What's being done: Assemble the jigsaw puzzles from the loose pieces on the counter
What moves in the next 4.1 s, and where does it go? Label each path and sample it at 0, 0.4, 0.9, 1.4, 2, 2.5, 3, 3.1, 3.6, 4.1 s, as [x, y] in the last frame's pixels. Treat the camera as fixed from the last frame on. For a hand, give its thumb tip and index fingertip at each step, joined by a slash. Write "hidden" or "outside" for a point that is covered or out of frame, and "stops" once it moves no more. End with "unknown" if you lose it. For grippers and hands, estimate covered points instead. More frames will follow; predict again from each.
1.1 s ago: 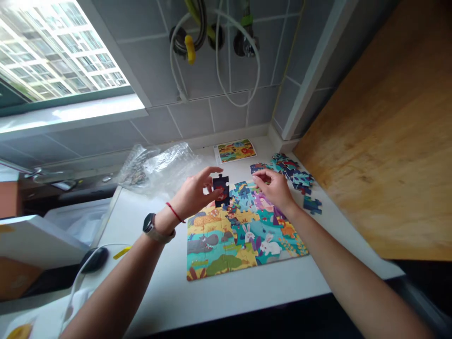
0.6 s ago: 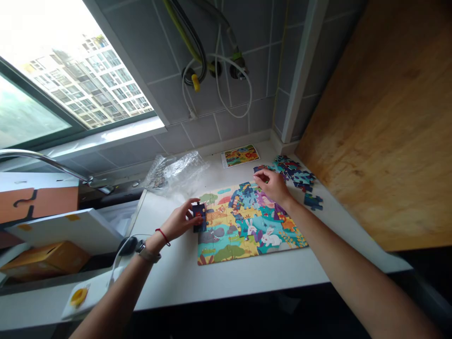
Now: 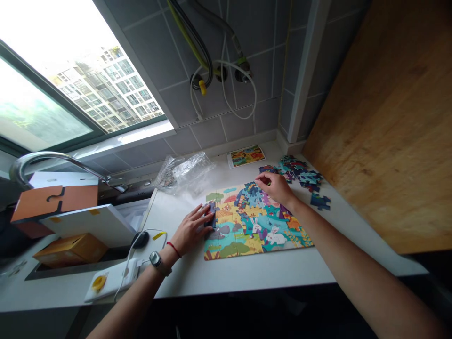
red and teal puzzle piece: hidden hidden hidden hidden hidden hidden hidden [294, 161] [300, 161] [218, 239]
left hand: [209, 227]/[213, 215] [211, 227]/[215, 214] [205, 226]/[210, 214] [205, 227]/[209, 215] [199, 218]/[202, 213] [200, 220]/[202, 213] [198, 214]/[201, 209] [198, 208]/[203, 205] [199, 205]/[205, 204] [210, 221]/[213, 202]
right hand: [256, 180]/[255, 181] [255, 180]/[254, 182] [257, 179]/[255, 180] [260, 175]/[260, 176] [271, 169]/[265, 173] [258, 173]/[258, 187] [292, 154]/[294, 153] [293, 163]/[296, 157] [296, 169]/[299, 158] [224, 244]/[215, 235]

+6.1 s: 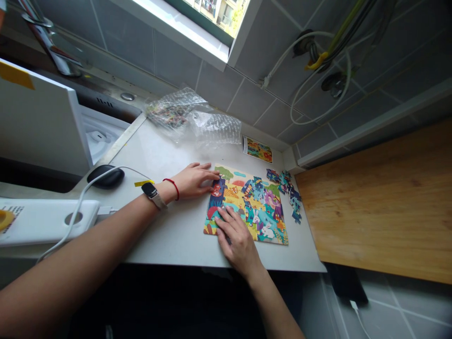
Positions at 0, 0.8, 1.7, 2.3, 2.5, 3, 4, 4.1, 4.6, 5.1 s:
left hand: [213, 188]/[220, 181] [215, 202]/[221, 182] [211, 202]/[221, 181] [211, 190]/[220, 178] [211, 190]/[220, 178] [220, 178]/[219, 178] stops
right hand: [220, 230]/[211, 218] [223, 229]/[217, 214] [222, 230]/[216, 217] [219, 231]/[212, 216] [219, 231]/[212, 216] [220, 230]/[217, 213] [280, 181]/[281, 174] [275, 177]/[277, 170] [271, 180]/[274, 172] [271, 181]/[271, 173]

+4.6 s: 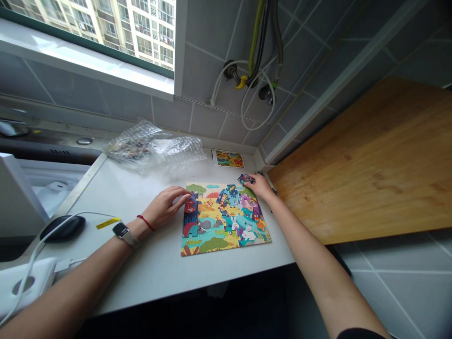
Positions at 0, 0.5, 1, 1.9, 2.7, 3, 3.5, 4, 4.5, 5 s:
dark blue multicolored puzzle piece: [246, 179] [245, 179] [216, 199] [206, 203] [205, 207] [202, 208] [204, 222] [205, 204] [205, 199] [204, 198]
left hand: [191, 196]/[191, 198] [190, 195]/[191, 198] [190, 198]/[192, 198] [194, 218]/[198, 198] [191, 208]/[198, 200] [192, 209]/[197, 203] [192, 213]/[197, 203] [193, 214]/[197, 192] [193, 213]/[196, 188] [193, 213]/[195, 193]
right hand: [245, 183]/[247, 175] [245, 184]/[243, 176] [216, 201]/[215, 192] [208, 199]/[203, 197] [207, 200]/[204, 201] [205, 205]/[202, 204] [204, 215]/[205, 215] [209, 199]/[208, 198] [214, 190]/[212, 190] [235, 188]/[232, 189]

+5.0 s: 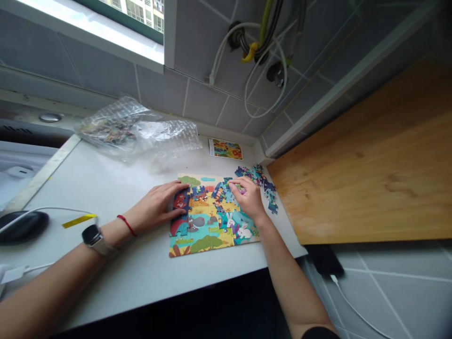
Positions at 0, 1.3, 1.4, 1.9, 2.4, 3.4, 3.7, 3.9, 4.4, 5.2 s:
blue and orange puzzle piece: hidden hidden hidden hidden [273, 191] [209, 199] [199, 205] stops
left hand: [184, 209]/[188, 187] [185, 209]/[190, 192] [185, 208]/[190, 191] [185, 208]/[189, 191] [186, 208]/[190, 194] [184, 206]/[190, 192] [185, 207]/[191, 194] stops
right hand: [233, 183]/[229, 184] [268, 176]/[270, 174] [266, 177]/[268, 176] [263, 182]/[267, 183] [269, 189]/[269, 183] [213, 202]/[211, 196] [204, 202]/[202, 199] [206, 204]/[204, 201] [202, 215]/[200, 201] [203, 211]/[200, 202]

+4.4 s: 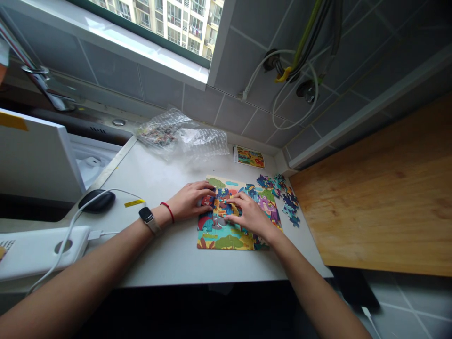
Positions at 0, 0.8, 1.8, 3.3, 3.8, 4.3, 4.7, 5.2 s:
left hand: [211, 207]/[216, 197] [211, 207]/[216, 197] [212, 199]/[217, 192] [211, 200]/[214, 189] [211, 201]/[214, 189] [211, 201]/[214, 190] [213, 208]/[216, 194] [211, 223]/[218, 195]
right hand: [225, 215]/[224, 202] [226, 212]/[224, 203] [229, 204]/[225, 195] [219, 200]/[214, 198] [220, 199]/[217, 194] [220, 198]/[216, 195] [232, 221]/[233, 206] [226, 219]/[224, 206]

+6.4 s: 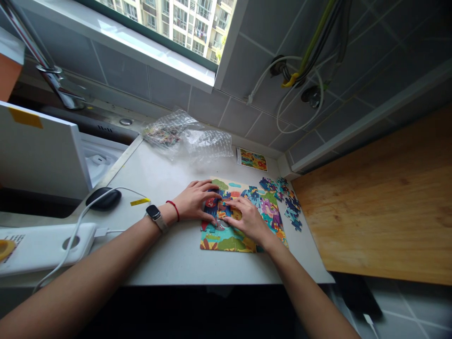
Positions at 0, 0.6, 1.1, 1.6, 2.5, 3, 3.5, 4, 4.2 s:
blue and orange puzzle piece: [222, 211] [235, 212] stops
blue patterned puzzle piece: hidden hidden [296, 203] [293, 202] [230, 196] [235, 192] [241, 197] [235, 196] [235, 198]
left hand: [216, 223]/[220, 199] [215, 223]/[220, 199] [219, 203]/[219, 194] stops
right hand: [224, 218]/[222, 203] [238, 220]/[236, 209] [296, 209]/[292, 197] [290, 207]/[288, 194] [233, 195]/[237, 192] [234, 196]/[237, 188] [241, 194]/[248, 196] [236, 198]/[239, 193] [235, 200]/[241, 197]

